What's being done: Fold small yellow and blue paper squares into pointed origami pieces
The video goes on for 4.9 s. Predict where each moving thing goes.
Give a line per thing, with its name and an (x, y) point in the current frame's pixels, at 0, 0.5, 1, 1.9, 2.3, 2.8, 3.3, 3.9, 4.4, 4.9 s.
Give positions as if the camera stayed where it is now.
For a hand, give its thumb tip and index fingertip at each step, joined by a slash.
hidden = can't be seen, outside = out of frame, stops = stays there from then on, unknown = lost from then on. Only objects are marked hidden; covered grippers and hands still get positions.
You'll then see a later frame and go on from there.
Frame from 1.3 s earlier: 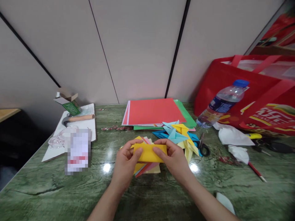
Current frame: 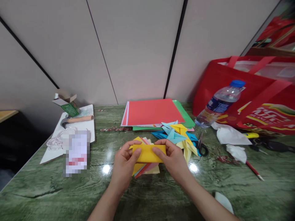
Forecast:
left hand: (143, 149)/(140, 144) (143, 149)/(140, 142) (143, 149)/(140, 143) (143, 150)/(141, 146) (146, 151)/(141, 141) (157, 155)/(153, 150) (156, 157)/(151, 149) (150, 153)/(146, 150) (148, 154)/(145, 150) (146, 152)/(144, 153)
right hand: (153, 147)/(155, 146) (153, 147)/(155, 146) (153, 147)/(155, 147) (153, 148)/(153, 149) (155, 145)/(155, 148) (156, 145)/(156, 148) (156, 145)/(156, 148) stops

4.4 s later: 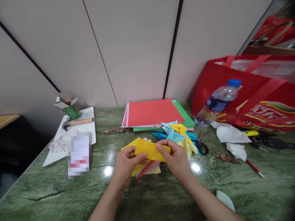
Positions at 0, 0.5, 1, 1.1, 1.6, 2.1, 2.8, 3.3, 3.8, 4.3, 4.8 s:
small yellow paper square: (152, 151) (152, 152) (148, 160) (148, 160) (146, 155) (144, 154) (141, 154) (149, 157) (149, 157) (147, 155) (147, 154)
left hand: (149, 154)/(145, 150) (147, 152)/(145, 153) (147, 154)/(147, 152) (147, 155)/(148, 153) (141, 151)/(142, 148) (139, 149)/(138, 145) (136, 147)/(136, 144) (144, 153)/(146, 152) (144, 153)/(145, 150) (143, 152)/(143, 149) (142, 153)/(142, 148)
right hand: (157, 144)/(157, 147) (157, 143)/(157, 147) (151, 153)/(150, 155) (151, 153)/(150, 156) (149, 156)/(150, 149) (148, 159)/(150, 154) (151, 152)/(148, 149) (150, 164)/(148, 150) (150, 164)/(149, 151) (147, 162)/(148, 155) (147, 163)/(147, 156)

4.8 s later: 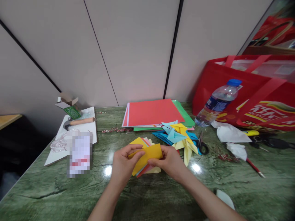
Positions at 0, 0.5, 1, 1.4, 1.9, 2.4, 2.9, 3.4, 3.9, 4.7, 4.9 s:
small yellow paper square: (147, 153) (148, 154) (149, 148) (149, 149) (152, 146) (152, 146) (149, 145) (145, 145) (141, 144) (146, 149) (145, 149)
left hand: (143, 152)/(143, 148) (144, 152)/(143, 148) (152, 158)/(149, 153) (150, 156)/(147, 152) (149, 156)/(148, 148) (155, 161)/(153, 146) (148, 151)/(146, 149) (145, 150)/(142, 150) (141, 148)/(139, 148) (154, 157)/(153, 152) (153, 156)/(152, 149)
right hand: (148, 162)/(148, 155) (148, 162)/(148, 154) (151, 153)/(152, 147) (151, 154)/(153, 148) (153, 151)/(156, 145) (154, 150)/(157, 144) (153, 151)/(155, 144) (153, 150)/(154, 146) (160, 141)/(162, 140) (157, 151)/(146, 142) (157, 152)/(146, 145)

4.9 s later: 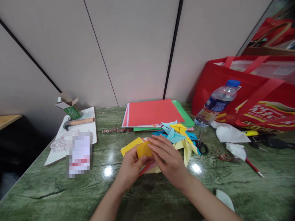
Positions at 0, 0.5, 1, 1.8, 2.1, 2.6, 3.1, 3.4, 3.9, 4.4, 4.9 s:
small yellow paper square: (145, 149) (148, 146) (145, 148) (149, 148) (151, 149) (153, 149) (153, 147) (153, 148) (152, 148) (151, 148) (149, 153)
left hand: (153, 156)/(152, 149) (154, 157)/(152, 144) (142, 147)/(144, 139) (151, 155)/(150, 143) (150, 155)/(147, 141) (148, 152)/(146, 145) (149, 152)/(146, 146) (147, 152)/(145, 147) (147, 153)/(145, 148) (148, 154)/(149, 151) (148, 166)/(149, 162)
right hand: (157, 152)/(145, 145) (158, 150)/(150, 146) (151, 159)/(146, 161) (151, 154)/(154, 149) (153, 150)/(154, 145) (155, 149)/(153, 148) (153, 151)/(154, 147) (152, 151)/(154, 147) (152, 152)/(153, 147) (152, 153)/(152, 149) (150, 160)/(150, 154)

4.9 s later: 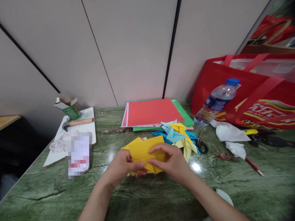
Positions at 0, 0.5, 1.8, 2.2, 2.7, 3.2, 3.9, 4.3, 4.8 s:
small yellow paper square: (148, 153) (148, 154) (146, 145) (147, 140) (147, 140) (138, 138) (147, 151) (149, 159) (149, 160)
left hand: (148, 166)/(149, 162) (149, 166)/(151, 161) (148, 153)/(149, 148) (149, 151)/(150, 148) (149, 150)/(151, 151) (141, 146)/(141, 143) (140, 148)/(139, 149) (144, 151)/(145, 153) (147, 151)/(147, 155)
right hand: (150, 160)/(150, 154) (150, 159)/(149, 154) (151, 153)/(152, 142) (150, 151)/(165, 128) (150, 151)/(163, 131) (157, 144)/(165, 128) (154, 152)/(152, 140) (152, 153)/(150, 144) (151, 148)/(148, 144)

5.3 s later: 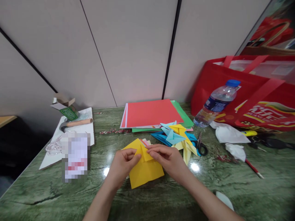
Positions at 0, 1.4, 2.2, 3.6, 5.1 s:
small yellow paper square: (146, 166) (148, 172) (153, 177) (149, 172) (136, 161)
left hand: (146, 156)/(144, 157) (151, 161)/(144, 165) (155, 167)/(151, 170) (152, 162)/(146, 164) (126, 142)/(125, 146)
right hand: (150, 153)/(147, 154) (149, 160)/(150, 156) (150, 154)/(151, 160) (151, 154)/(150, 158) (157, 147)/(156, 151)

